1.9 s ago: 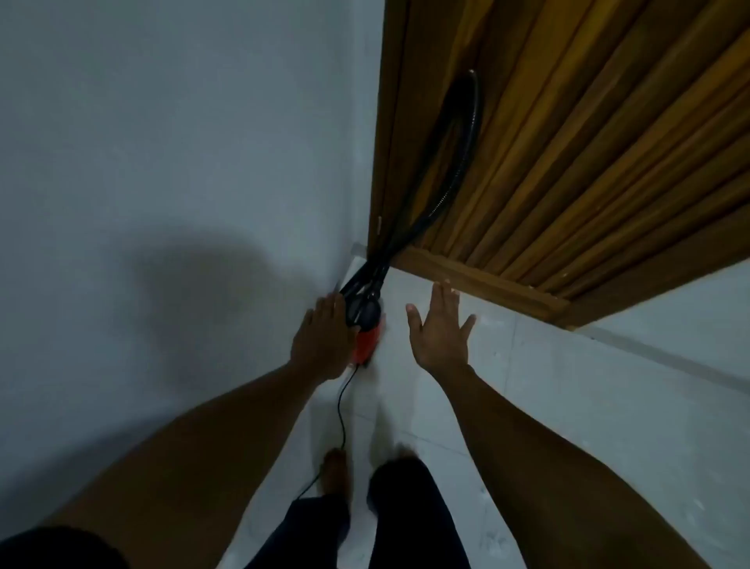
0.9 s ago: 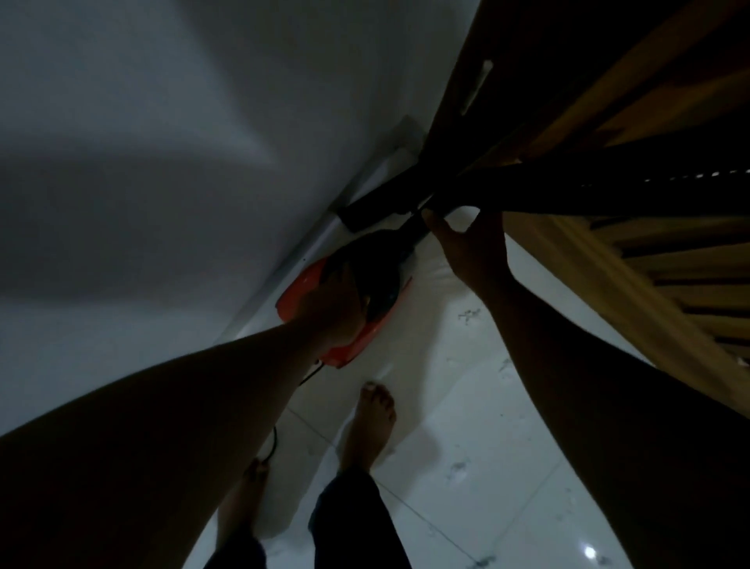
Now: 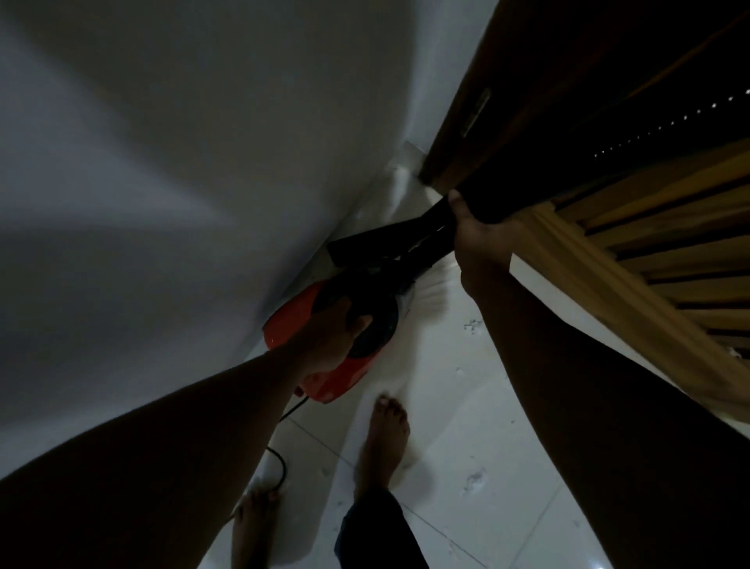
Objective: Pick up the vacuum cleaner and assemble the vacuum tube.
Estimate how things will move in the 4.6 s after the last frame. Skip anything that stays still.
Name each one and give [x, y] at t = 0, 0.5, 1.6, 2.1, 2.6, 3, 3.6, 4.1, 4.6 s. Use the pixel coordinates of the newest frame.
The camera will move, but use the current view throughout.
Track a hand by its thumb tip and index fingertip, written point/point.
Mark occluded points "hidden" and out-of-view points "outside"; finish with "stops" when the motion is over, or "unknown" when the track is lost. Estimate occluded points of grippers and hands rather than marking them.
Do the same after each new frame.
red and black vacuum cleaner body: [337, 331] [293, 408] outside outside outside outside outside outside outside
black vacuum tube with floor nozzle: [480, 194] hidden hidden hidden hidden hidden hidden outside outside
left hand: [364, 318]/[351, 297] [298, 440]/[292, 396] outside outside outside outside outside outside outside
right hand: [451, 197]/[474, 191] [447, 323]/[472, 323] outside outside outside outside outside outside outside

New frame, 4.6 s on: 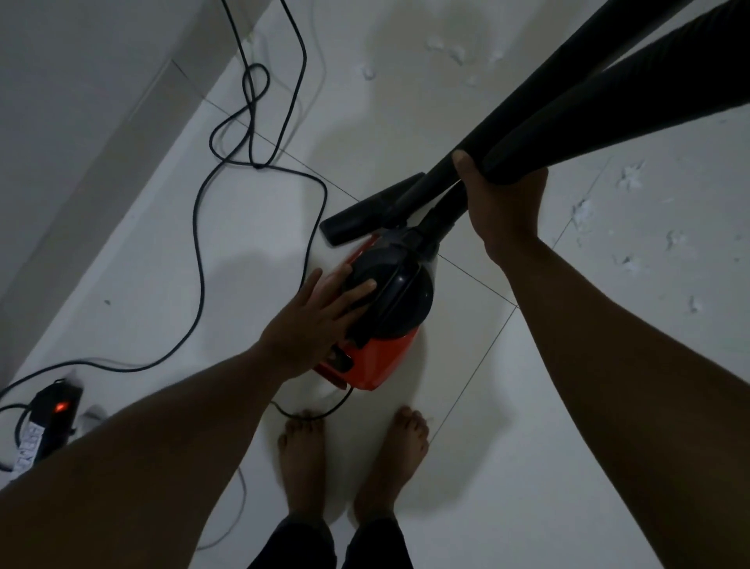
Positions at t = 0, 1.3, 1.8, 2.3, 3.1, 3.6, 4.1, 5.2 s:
black vacuum tube with floor nozzle: [504, 121] [622, 54] outside hidden hidden hidden hidden hidden
left hand: [345, 348]/[374, 296] [537, 53]/[583, 19] outside unknown
right hand: [457, 155]/[486, 151] [451, 177]/[474, 172] [465, 175]/[504, 156] unknown

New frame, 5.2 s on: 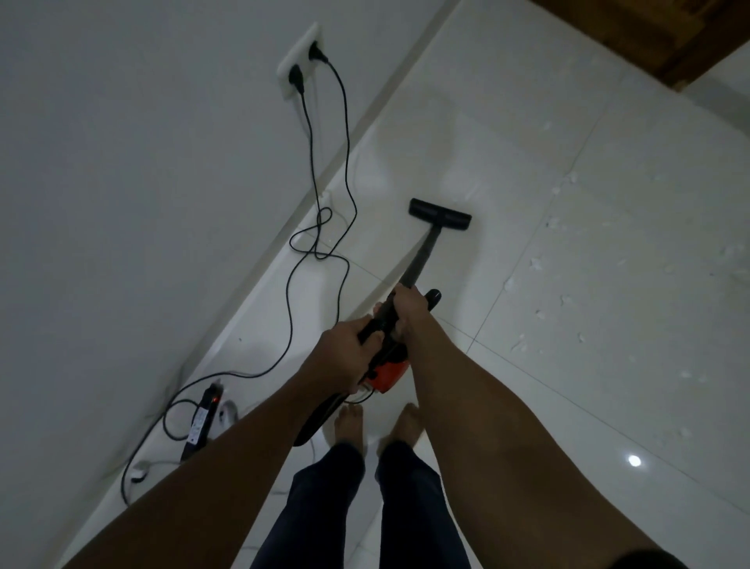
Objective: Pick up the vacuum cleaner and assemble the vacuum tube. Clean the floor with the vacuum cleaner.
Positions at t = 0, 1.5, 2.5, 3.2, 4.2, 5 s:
black vacuum tube with floor nozzle: [411, 276] [542, 96] outside outside outside [591, 203]
left hand: [379, 329]/[380, 334] [546, 134]/[537, 118] outside/[559, 2] outside [560, 43]/[558, 31] [568, 288]/[564, 266]
right hand: [393, 295]/[389, 288] [516, 136]/[508, 135] [545, 22]/[537, 28] outside [540, 48]/[573, 39] [543, 241]/[562, 233]

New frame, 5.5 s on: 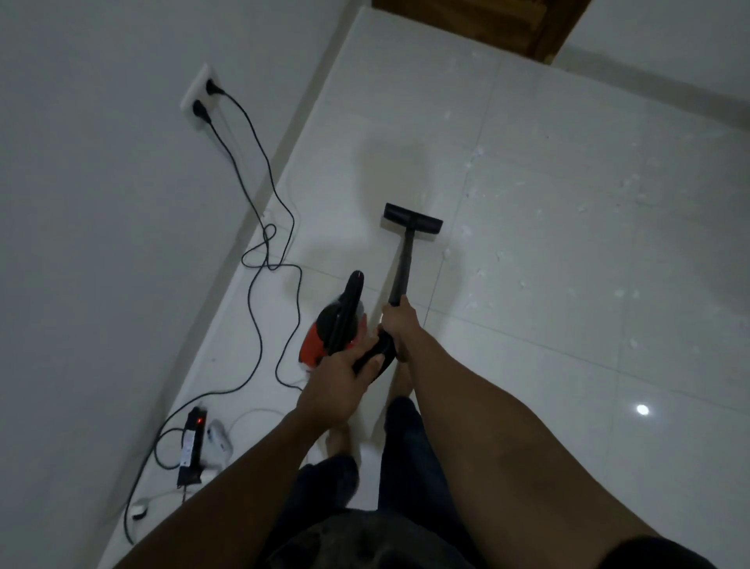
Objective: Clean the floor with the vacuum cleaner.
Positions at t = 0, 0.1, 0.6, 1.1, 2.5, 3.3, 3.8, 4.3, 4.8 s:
black vacuum tube with floor nozzle: [401, 282] [394, 304] [392, 359] [445, 293] [451, 95] [483, 6] outside outside [477, 43]
left hand: [380, 352]/[380, 329] [370, 381]/[372, 355] [377, 430]/[379, 398] [455, 354]/[466, 352] [445, 119]/[445, 124] [474, 26]/[472, 20] [483, 15]/[477, 8] [474, 27]/[471, 19] [453, 95]/[451, 84]
right hand: [387, 306]/[394, 296] [383, 325]/[383, 321] [382, 371]/[378, 372] [432, 317]/[425, 312] [441, 130]/[442, 131] [469, 44]/[476, 48] [475, 30]/[481, 35] [465, 36]/[481, 37] [453, 87]/[472, 85]

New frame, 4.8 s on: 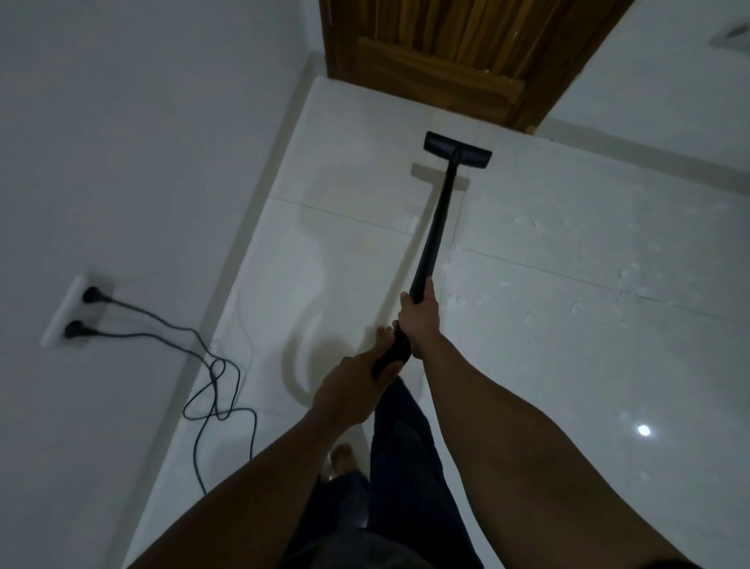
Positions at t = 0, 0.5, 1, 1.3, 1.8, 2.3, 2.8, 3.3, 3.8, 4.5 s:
black vacuum tube with floor nozzle: [430, 252] [437, 423] outside outside outside outside outside outside outside [497, 451]
left hand: [397, 358]/[395, 327] outside/[400, 538] outside outside outside outside outside outside outside outside/[496, 549]
right hand: [404, 295]/[430, 279] [404, 465]/[433, 433] outside outside outside outside outside outside outside [473, 480]/[485, 450]

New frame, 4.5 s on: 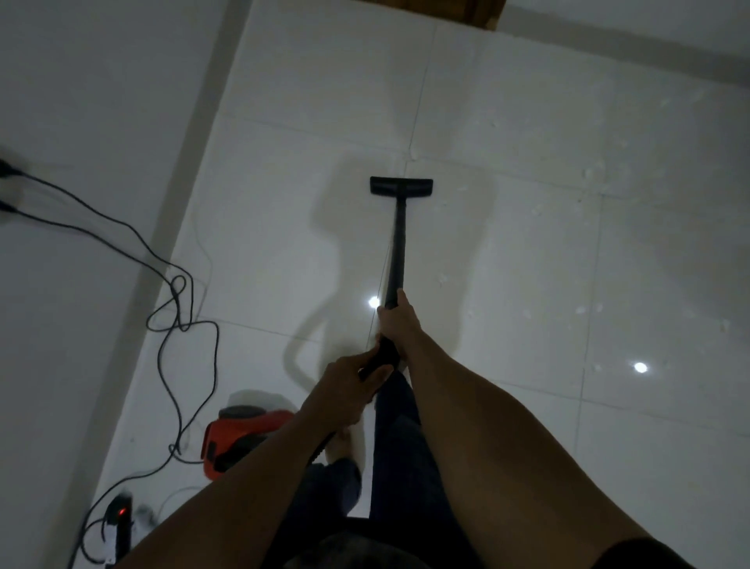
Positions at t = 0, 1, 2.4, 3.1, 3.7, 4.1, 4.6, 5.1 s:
black vacuum tube with floor nozzle: [396, 267] [443, 35] [459, 23] [426, 276] [421, 516] outside outside outside
left hand: [387, 362]/[386, 341] [436, 81]/[434, 85] [436, 120]/[430, 102] [398, 424]/[403, 386] outside outside outside outside
right hand: [381, 305]/[400, 286] [425, 86]/[441, 82] [433, 88]/[454, 80] [398, 326]/[422, 305] [392, 542]/[420, 504] outside outside outside

